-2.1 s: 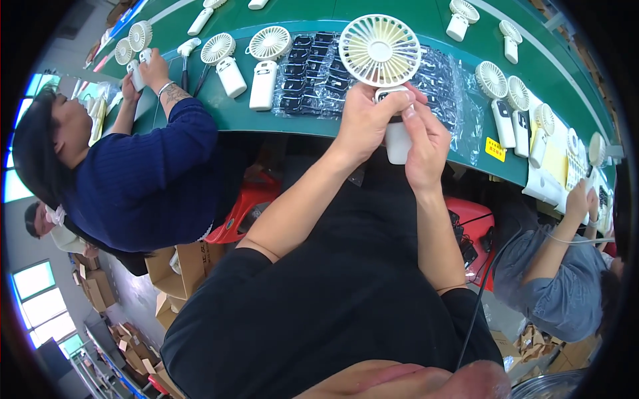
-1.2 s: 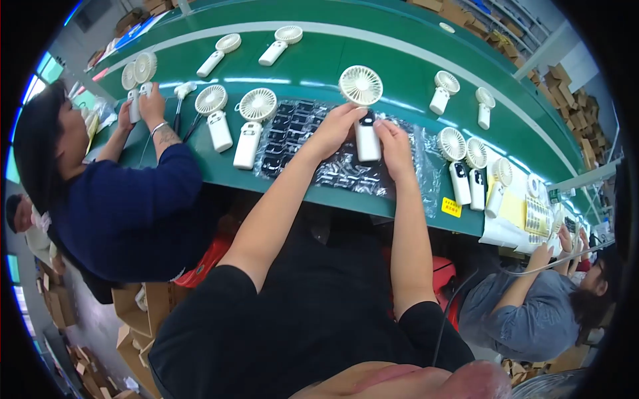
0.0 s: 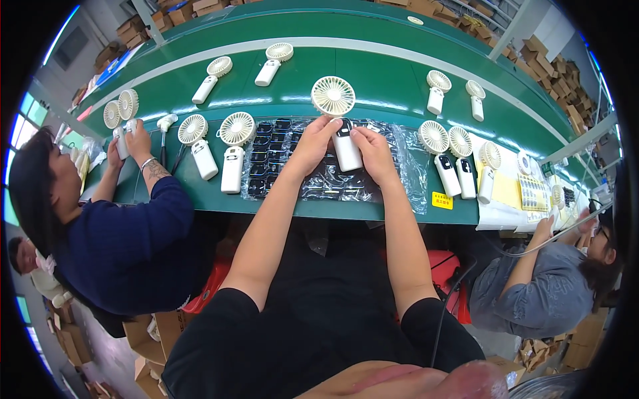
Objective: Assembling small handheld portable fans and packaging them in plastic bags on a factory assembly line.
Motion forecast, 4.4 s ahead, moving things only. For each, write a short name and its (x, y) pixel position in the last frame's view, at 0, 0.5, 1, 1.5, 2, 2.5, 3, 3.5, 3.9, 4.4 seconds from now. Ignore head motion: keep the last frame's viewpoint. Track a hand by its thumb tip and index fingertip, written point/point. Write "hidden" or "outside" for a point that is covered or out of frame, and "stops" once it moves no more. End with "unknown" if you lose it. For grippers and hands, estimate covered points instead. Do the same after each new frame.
white handheld fan: (340, 124) (340, 124) (340, 124) (340, 124) (316, 121) (316, 125) (324, 124) (330, 125) (332, 122) (335, 122)
left hand: (338, 122)/(343, 116) (338, 121)/(343, 116) (338, 122)/(343, 116) (338, 122)/(343, 117) (316, 112)/(330, 114) (309, 106)/(329, 118) (289, 102)/(338, 116) (305, 102)/(345, 117) (323, 108)/(345, 113) (323, 107)/(347, 113)
right hand: (352, 133)/(346, 132) (352, 132)/(345, 133) (351, 132)/(345, 134) (352, 132)/(345, 133) (366, 124)/(344, 130) (438, 131)/(380, 131) (399, 120)/(397, 134) (394, 120)/(380, 114) (404, 119)/(387, 117) (425, 137)/(406, 171)

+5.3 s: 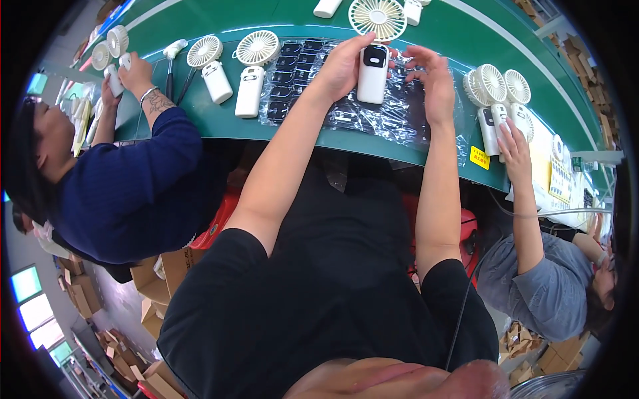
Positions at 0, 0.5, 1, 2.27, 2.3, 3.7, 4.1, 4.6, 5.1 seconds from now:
white handheld fan: (375, 50) (379, 44) (386, 45) (390, 45) (391, 44) hidden hidden hidden hidden
white handheld fan: hidden hidden hidden hidden hidden (373, 81) (314, 43) (325, 49) (352, 65)
black display cover panel: hidden hidden hidden hidden hidden hidden hidden (391, 77) (355, 65)
left hand: (369, 33)/(391, 42) (372, 37)/(390, 30) (375, 40)/(392, 33) (389, 40)/(400, 30) (386, 39)/(397, 30) (350, 63)/(362, 56) (298, 28)/(325, 30) (310, 29)/(324, 27) (334, 48)/(351, 39)
right hand: (428, 59)/(414, 50) (374, 60)/(374, 54) (379, 63)/(376, 56) (393, 65)/(389, 57) (391, 67)/(388, 58) (408, 98)/(410, 78) (336, 94)/(326, 84) (385, 79)/(389, 73) (365, 77)/(366, 70)

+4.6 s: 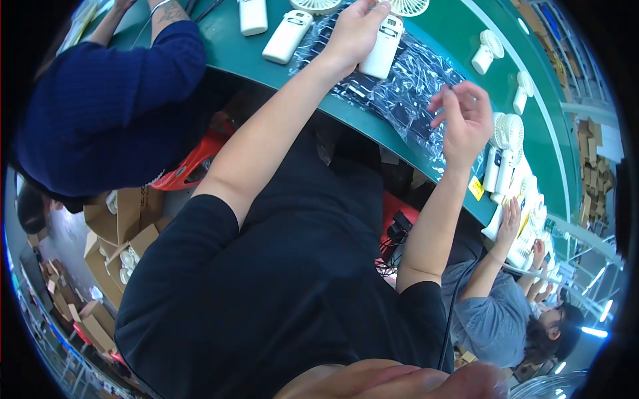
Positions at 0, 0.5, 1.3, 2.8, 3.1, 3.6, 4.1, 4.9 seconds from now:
white handheld fan: (389, 30) (420, 61) (433, 78) (450, 80) (448, 83) (431, 84) (446, 86) (510, 158)
black display cover panel: (446, 90) (422, 64) (432, 85) (451, 85) (447, 88) (430, 92) (444, 104) (510, 158)
left hand: (388, 5)/(399, 10) (415, 38)/(430, 38) (436, 82)/(445, 53) (442, 81)/(454, 68) (441, 75)/(452, 73) (455, 86)/(456, 88) (460, 86)/(466, 101) (393, 55)/(401, 66)
right hand: (441, 89)/(446, 86) (424, 79)/(431, 74) (439, 84)/(423, 77) (447, 91)/(432, 88) (437, 94)/(433, 86) (436, 100)/(428, 90) (432, 109)/(437, 102) (507, 170)/(517, 172)

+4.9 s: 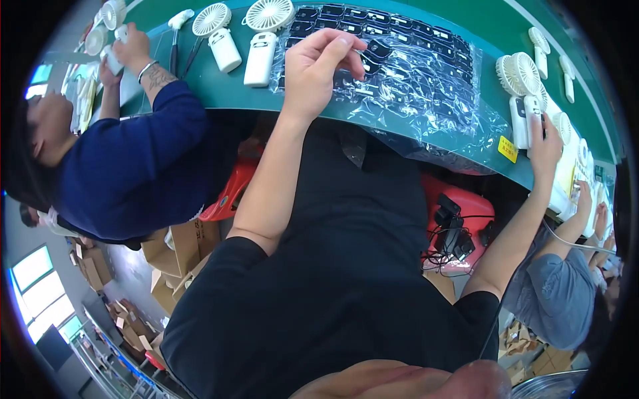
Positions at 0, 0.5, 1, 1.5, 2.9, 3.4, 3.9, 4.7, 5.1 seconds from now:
white handheld fan: hidden (372, 48) (317, 59) (348, 64) (399, 38) (399, 48) (403, 55) (405, 56) (423, 53)
black display cover panel: hidden hidden hidden (387, 48) (404, 49) (405, 70) (404, 75) (405, 76) (427, 69)
left hand: (343, 39)/(359, 46) (359, 39)/(373, 41) (308, 36)/(340, 49) (356, 55)/(361, 65) (396, 24)/(378, 8) (405, 66)/(373, 5) (402, 71)/(372, 4) (404, 60)/(383, 7) (415, 81)/(395, 14)
right hand: (534, 118)/(546, 118) (421, 74)/(432, 48) (375, 61)/(374, 46) (389, 41)/(386, 37) (422, 38)/(420, 29) (423, 54)/(426, 47) (431, 60)/(430, 47) (426, 67)/(403, 40) (446, 79)/(417, 59)

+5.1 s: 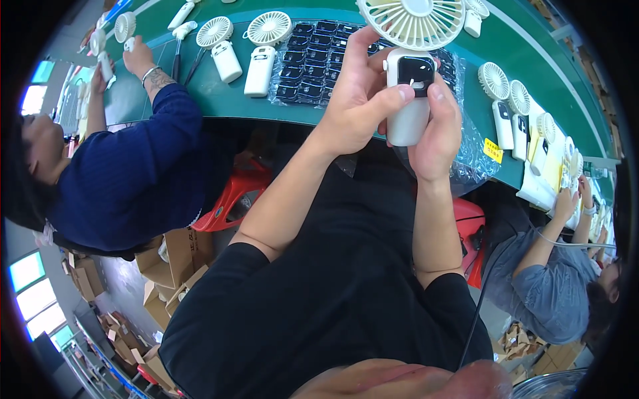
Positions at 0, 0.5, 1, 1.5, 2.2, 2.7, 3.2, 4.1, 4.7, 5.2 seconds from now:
white handheld fan: (411, 62) (410, 71) (410, 74) (401, 79) (418, 83) (418, 87) (426, 82) (466, 84) stops
black display cover panel: (415, 76) (414, 83) (412, 85) (402, 89) (419, 94) (419, 95) (428, 93) (467, 94) stops
left hand: (405, 86)/(388, 28) (405, 87)/(402, 40) (403, 74)/(412, 59) (418, 76)/(423, 68) (412, 90)/(427, 73) (420, 112)/(431, 76) (433, 103)/(445, 68) (462, 109)/(473, 76) (462, 113)/(471, 81) (482, 86)/(484, 76)
right hand: (432, 84)/(406, 68) (426, 92)/(404, 82) (404, 96)/(398, 80) (418, 98)/(408, 79) (419, 106)/(406, 91) (438, 105)/(409, 93) (450, 104)/(421, 89) (482, 110)/(453, 91) (486, 114)/(452, 94) (480, 105)/(456, 93)

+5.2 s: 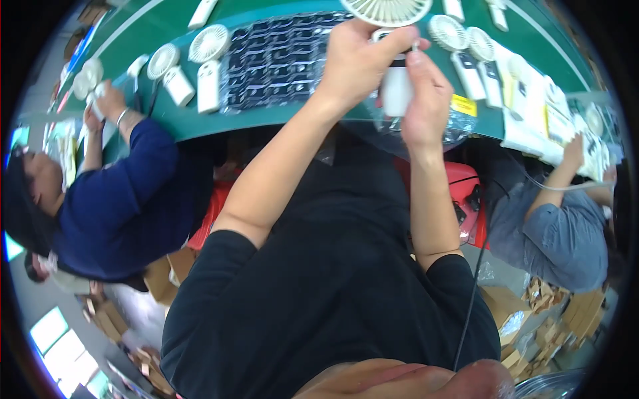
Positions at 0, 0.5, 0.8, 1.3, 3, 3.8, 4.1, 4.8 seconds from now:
white handheld fan: (395, 40) (540, 90) (536, 91) hidden hidden hidden hidden hidden
white handheld fan: (452, 7) (452, 7) (452, 7) (470, 4) (324, 34) stops
black display cover panel: (398, 52) (537, 92) hidden hidden hidden hidden hidden hidden
clear plastic film sheet: (387, 122) (387, 122) (366, 110) (352, 71) (251, 99) (251, 113) (241, 121) (311, 106)
left hand: (411, 35)/(414, 25) (377, 65)/(384, 63) (369, 87)/(377, 76) (335, 67)/(340, 55) (242, 41)/(262, 38) (226, 52)/(240, 65) (215, 48)/(233, 61) (186, 60)/(194, 68)
right hand: (417, 57)/(391, 53) (540, 93)/(537, 100) (534, 90)/(538, 101) (455, 6)/(470, 14) (308, 114)/(291, 97) (305, 130)/(293, 111) (297, 124)/(294, 103) (369, 72)/(370, 65)

